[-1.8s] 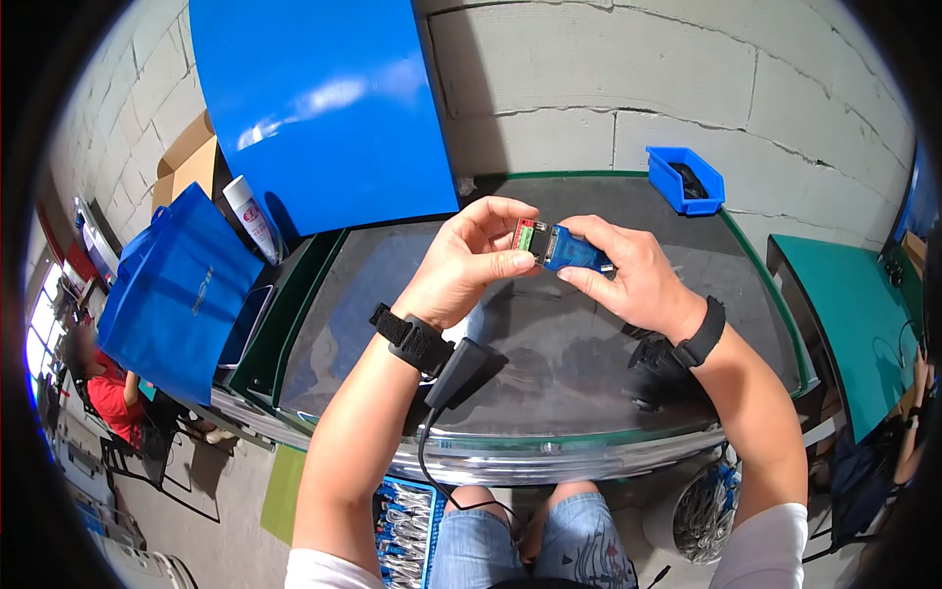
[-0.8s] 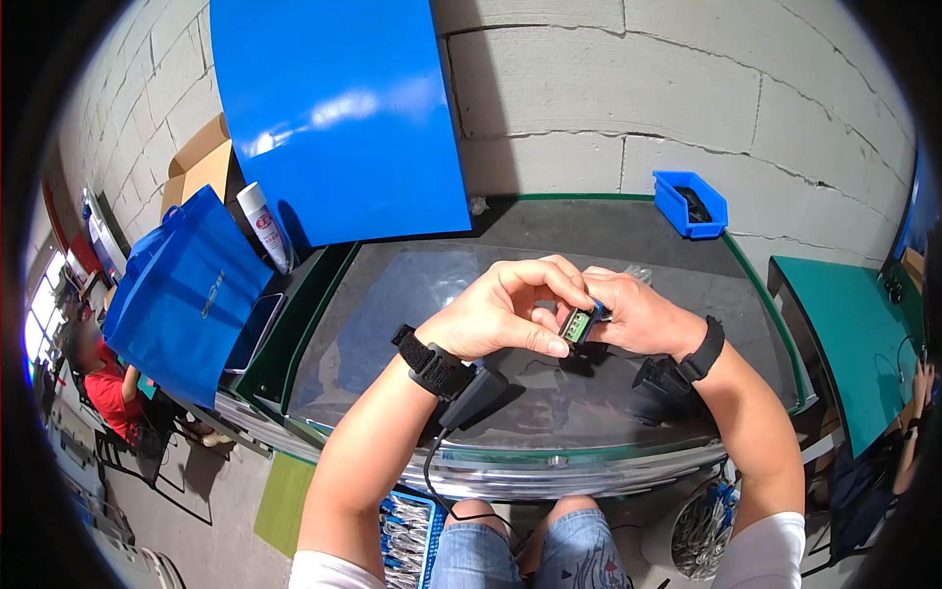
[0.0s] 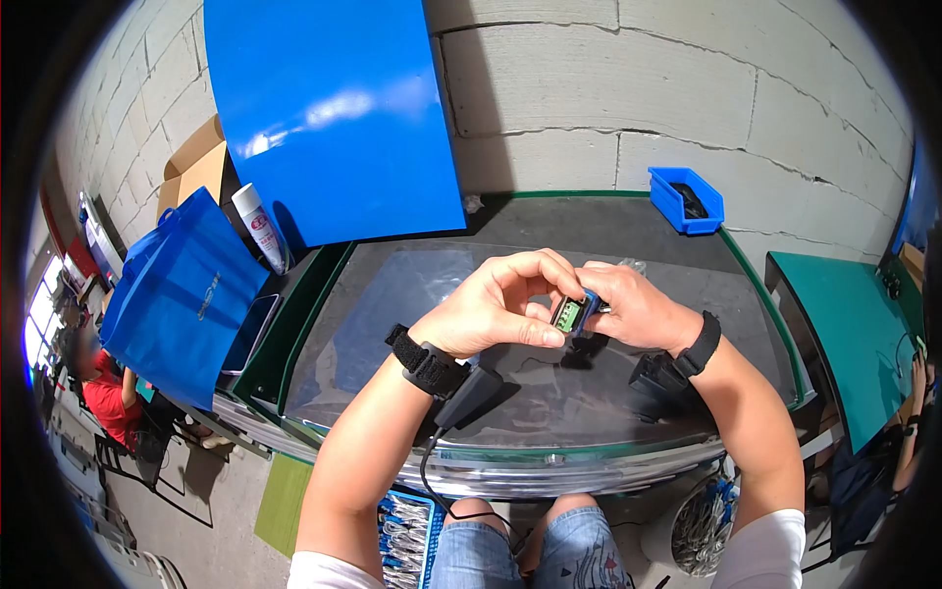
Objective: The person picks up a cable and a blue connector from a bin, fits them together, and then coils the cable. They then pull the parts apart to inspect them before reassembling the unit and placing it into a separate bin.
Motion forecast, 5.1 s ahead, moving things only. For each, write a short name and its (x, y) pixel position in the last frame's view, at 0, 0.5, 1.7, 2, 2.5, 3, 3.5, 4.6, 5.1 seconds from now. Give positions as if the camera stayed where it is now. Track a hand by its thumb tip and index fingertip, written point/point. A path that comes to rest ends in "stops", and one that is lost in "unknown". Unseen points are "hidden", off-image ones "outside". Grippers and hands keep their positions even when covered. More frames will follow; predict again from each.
coiled silver USB cable with blue serial connector: (592, 302) (590, 297) (592, 261) (594, 270) (606, 271) (588, 273) (582, 281) (558, 258) (563, 278)
small red and green terminal block adapter: (570, 315) (566, 311) (530, 246) (544, 265) (548, 268) (547, 267) (543, 274) (487, 236) (478, 236)
left hand: (557, 350)/(574, 296) (558, 341)/(569, 295) (522, 244)/(525, 224) (537, 263)/(543, 233) (537, 274)/(543, 239) (546, 269)/(541, 244) (549, 276)/(538, 256) (510, 228)/(516, 218) (524, 240)/(525, 242)
right hand: (580, 324)/(567, 295) (580, 319)/(574, 291) (586, 281)/(584, 244) (585, 288)/(576, 252) (591, 282)/(588, 252) (592, 288)/(577, 252) (587, 295)/(575, 261) (584, 281)/(576, 244) (558, 308)/(565, 270)

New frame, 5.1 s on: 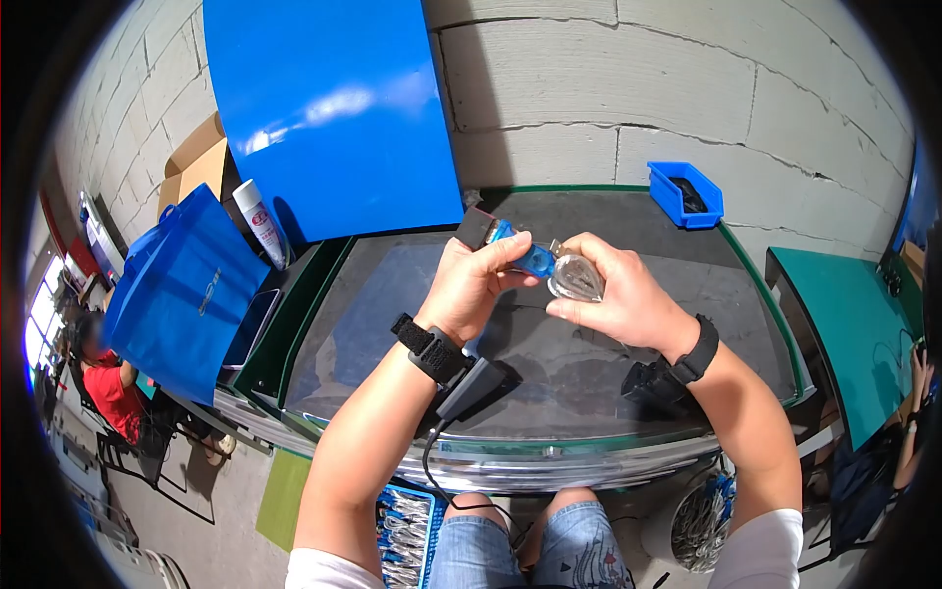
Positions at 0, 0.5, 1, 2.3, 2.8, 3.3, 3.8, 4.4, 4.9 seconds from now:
coiled silver USB cable with blue serial connector: (559, 269) (579, 272) (584, 258) (516, 247) (507, 232) (514, 237) (505, 235) (522, 251) (497, 226)
small red and green terminal block adapter: (475, 228) (470, 229) (478, 192) (587, 172) (549, 128) (550, 147) (540, 142) (596, 172) (426, 181)
left hand: (521, 232)/(522, 234) (513, 228)/(517, 235) (524, 229)/(537, 227) (542, 255)/(541, 252) (541, 258)/(534, 247) (547, 263)/(539, 250) (541, 254)/(534, 242) (553, 269)/(554, 262) (516, 233)/(516, 196)
right hand: (554, 299)/(561, 262) (585, 250)/(563, 263) (584, 247)/(574, 239) (596, 251)/(594, 255) (600, 233)/(591, 248) (593, 251)/(591, 240) (591, 248)/(584, 235) (599, 238)/(592, 245) (558, 307)/(561, 283)

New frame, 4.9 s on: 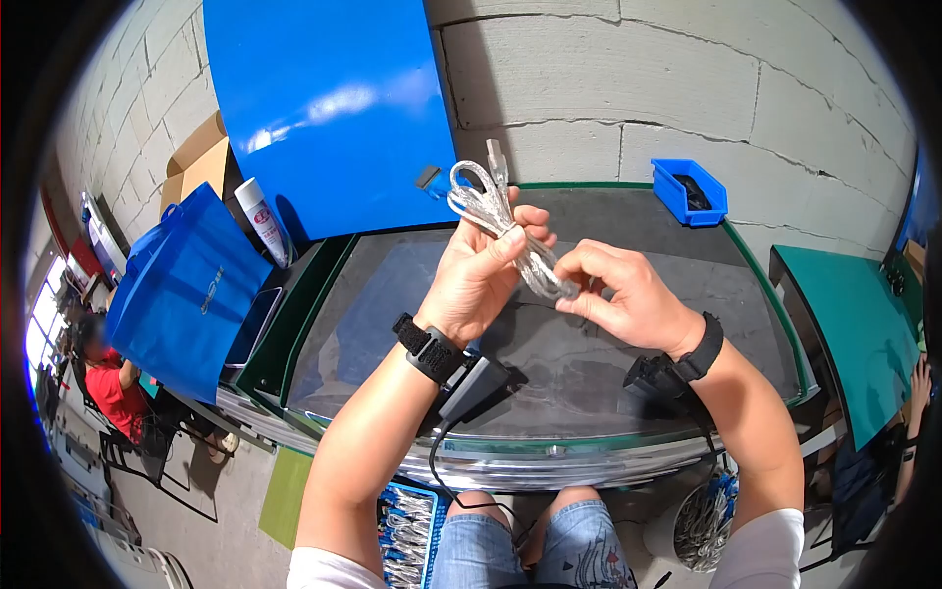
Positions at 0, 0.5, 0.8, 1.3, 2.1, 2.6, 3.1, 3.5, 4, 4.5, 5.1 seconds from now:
coiled silver USB cable with blue serial connector: (500, 224) (494, 232) (498, 237) (503, 243) (506, 244) (503, 243) (506, 244) (502, 244) (516, 250) (641, 404) (804, 493)
small red and green terminal block adapter: (428, 178) (407, 264) (418, 244) (438, 235) (434, 219) (439, 222) (442, 213) (432, 213) (451, 234) (526, 295) (806, 446)
left hand: (520, 231)/(520, 193) (534, 247)/(521, 227) (548, 253)/(530, 236) (555, 277)/(548, 258) (564, 294)/(542, 262) (560, 293)/(538, 260) (560, 300)/(543, 266) (554, 306)/(541, 264) (567, 303)/(562, 237) (644, 498)/(673, 394) (649, 534)/(663, 490)
right hand: (562, 305)/(565, 281) (572, 270)/(571, 258) (576, 262)/(583, 269) (587, 250)/(581, 264) (586, 247)/(580, 274) (594, 250)/(580, 281) (583, 260)/(571, 285) unknown

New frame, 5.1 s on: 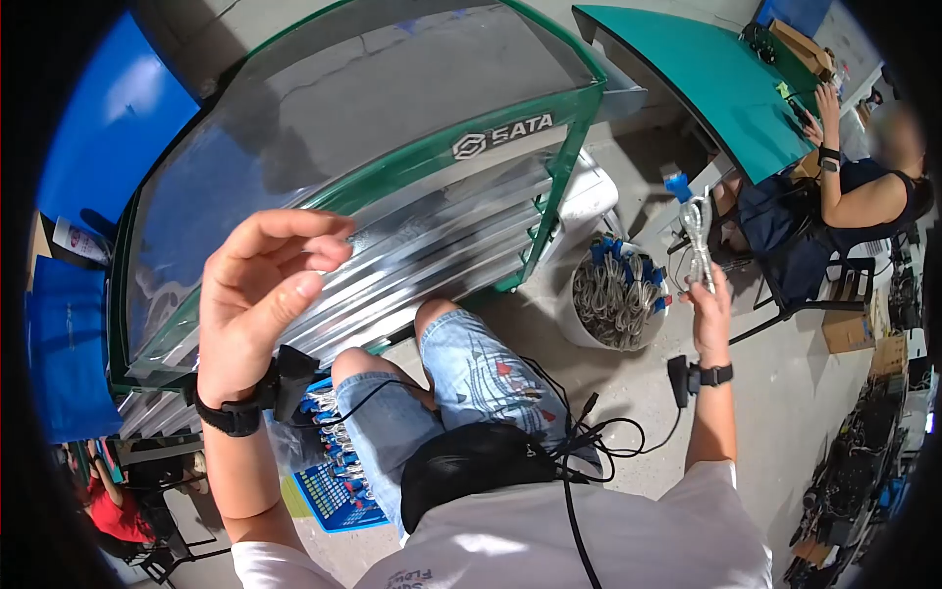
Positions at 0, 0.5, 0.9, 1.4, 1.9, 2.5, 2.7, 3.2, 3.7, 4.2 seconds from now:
coiled silver USB cable with blue serial connector: (696, 228) (637, 276) hidden hidden hidden hidden hidden hidden hidden hidden
coiled silver USB cable with blue serial connector: hidden hidden hidden hidden hidden (369, 457) (368, 452) (291, 457) (169, 393) (211, 113)
small red and green terminal block adapter: hidden hidden hidden hidden hidden hidden hidden (264, 478) (107, 317) (156, 125)
left hand: (324, 285)/(330, 220) (175, 369)/(169, 353) (214, 455)/(211, 455) (363, 485)/(365, 487) (365, 453)/(368, 456) (356, 451)/(357, 452) (356, 446)/(359, 446) (290, 450)/(293, 459) (213, 421)/(168, 411) (121, 209)/(124, 155)
right hand: (696, 283)/(698, 260) (626, 318)/(646, 307) (636, 285)/(651, 265) (407, 297)/(392, 290) (319, 372)/(307, 372) (333, 374)/(318, 369) (314, 383)/(302, 379) (299, 401)/(282, 403) (216, 439)/(158, 363) (246, 146)/(210, 95)

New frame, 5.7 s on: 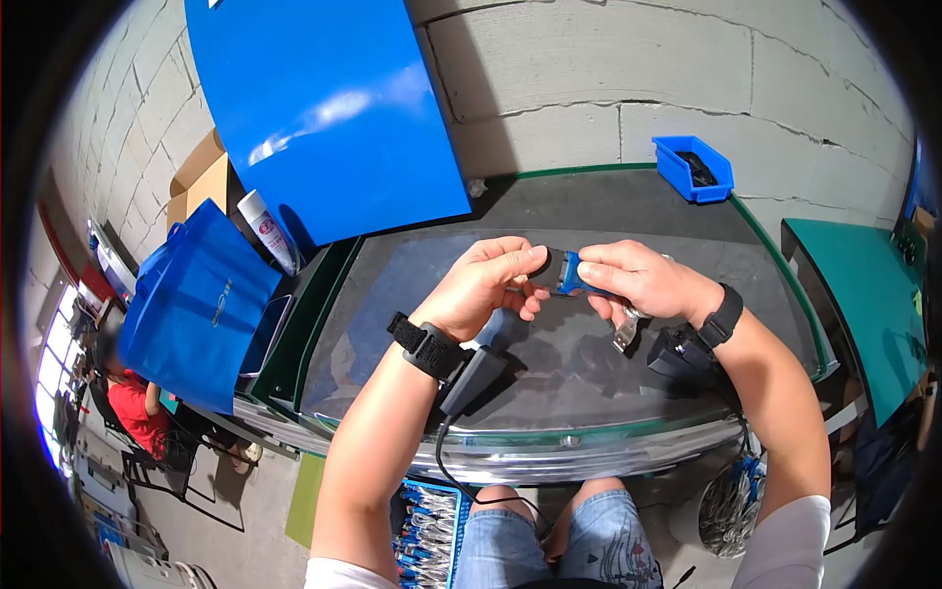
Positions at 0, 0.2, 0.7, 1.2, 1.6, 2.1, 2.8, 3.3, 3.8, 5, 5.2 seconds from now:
coiled silver USB cable with blue serial connector: (580, 275) (576, 274) (571, 255) (575, 260) (577, 259) (578, 257) (590, 239) (575, 249) (575, 253) stops
small red and green terminal block adapter: (548, 267) (545, 266) (540, 245) (537, 249) (537, 252) (536, 247) (484, 221) (525, 243) (533, 251) stops
left hand: (538, 249)/(542, 269) (535, 246)/(541, 266) (517, 225)/(529, 240) (524, 242)/(527, 218) (539, 273)/(536, 224) (536, 265)/(533, 220) (478, 217)/(475, 198) (511, 241)/(518, 212) (521, 249)/(526, 217) (530, 258)/(527, 228) (531, 255)/(526, 227)
right hand: (582, 268)/(589, 295) (581, 267)/(584, 295) (579, 269)/(565, 244) (575, 283)/(568, 245) (579, 286)/(573, 246) (579, 280)/(571, 237) (593, 258)/(590, 221) (584, 268)/(571, 230) (586, 271)/(566, 232) (582, 278)/(566, 238) (581, 280)/(565, 240)

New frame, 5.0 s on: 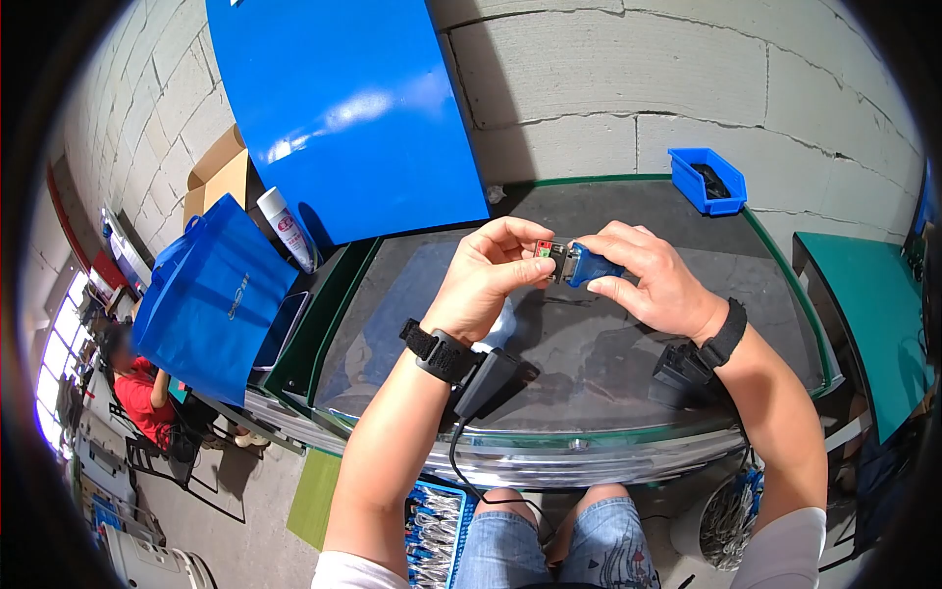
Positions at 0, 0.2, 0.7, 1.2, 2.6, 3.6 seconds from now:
coiled silver USB cable with blue serial connector: (590, 267) (590, 266) (591, 270) (600, 259) (592, 254) (537, 259)
small red and green terminal block adapter: (551, 258) (549, 257) (555, 263) (518, 233) (488, 191) (472, 166)
left hand: (549, 265)/(546, 236) (550, 262)/(545, 235) (559, 271)/(551, 243) (541, 246)/(540, 214) (544, 240)/(552, 209) (563, 260)/(569, 247)
right hand: (598, 287)/(583, 247) (597, 288)/(583, 249) (596, 292)/(584, 254) (599, 279)/(595, 211) (593, 264)/(585, 227) (620, 234)/(615, 221)

